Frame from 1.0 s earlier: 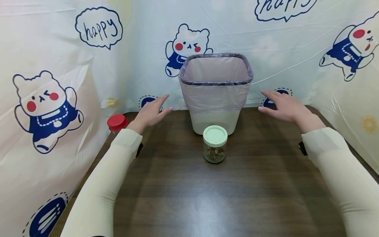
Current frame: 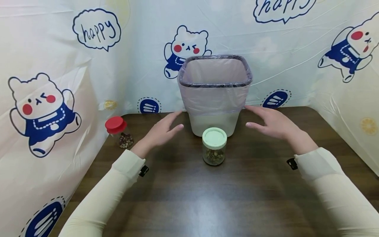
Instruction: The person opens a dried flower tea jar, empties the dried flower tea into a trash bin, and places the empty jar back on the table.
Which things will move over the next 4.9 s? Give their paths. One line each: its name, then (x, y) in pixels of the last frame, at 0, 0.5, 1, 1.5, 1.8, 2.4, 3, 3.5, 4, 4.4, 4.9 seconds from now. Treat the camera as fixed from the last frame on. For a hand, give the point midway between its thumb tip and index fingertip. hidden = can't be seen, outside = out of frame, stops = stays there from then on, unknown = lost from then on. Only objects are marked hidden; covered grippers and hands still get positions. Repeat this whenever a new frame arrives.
left hand: (177, 117) (188, 130) (198, 139) (206, 145) (207, 144) (209, 144) stops
right hand: (241, 116) (227, 126) (217, 134) (213, 137) (210, 139) (207, 140) stops

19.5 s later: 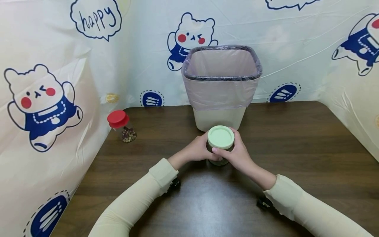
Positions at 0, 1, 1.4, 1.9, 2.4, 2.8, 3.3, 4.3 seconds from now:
pale green jar lid: (221, 137) (221, 134) (223, 130) (233, 121) (240, 117) (246, 117) (252, 117) (250, 121)
right hand: (214, 138) (217, 135) (218, 131) (228, 121) (236, 118) (240, 116) (246, 115) (243, 120)

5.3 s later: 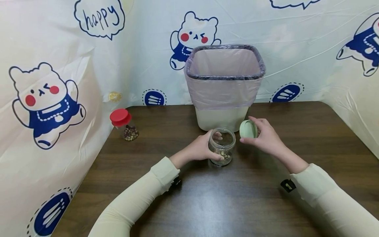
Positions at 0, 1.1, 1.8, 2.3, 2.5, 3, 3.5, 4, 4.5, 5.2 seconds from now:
pale green jar lid: (248, 130) (241, 141) (238, 142) (238, 143) (237, 143) (237, 144) (237, 144) (240, 146) stops
right hand: (240, 128) (233, 141) (231, 142) (230, 143) (230, 143) (229, 145) (229, 145) (233, 134) (249, 109) (268, 59)

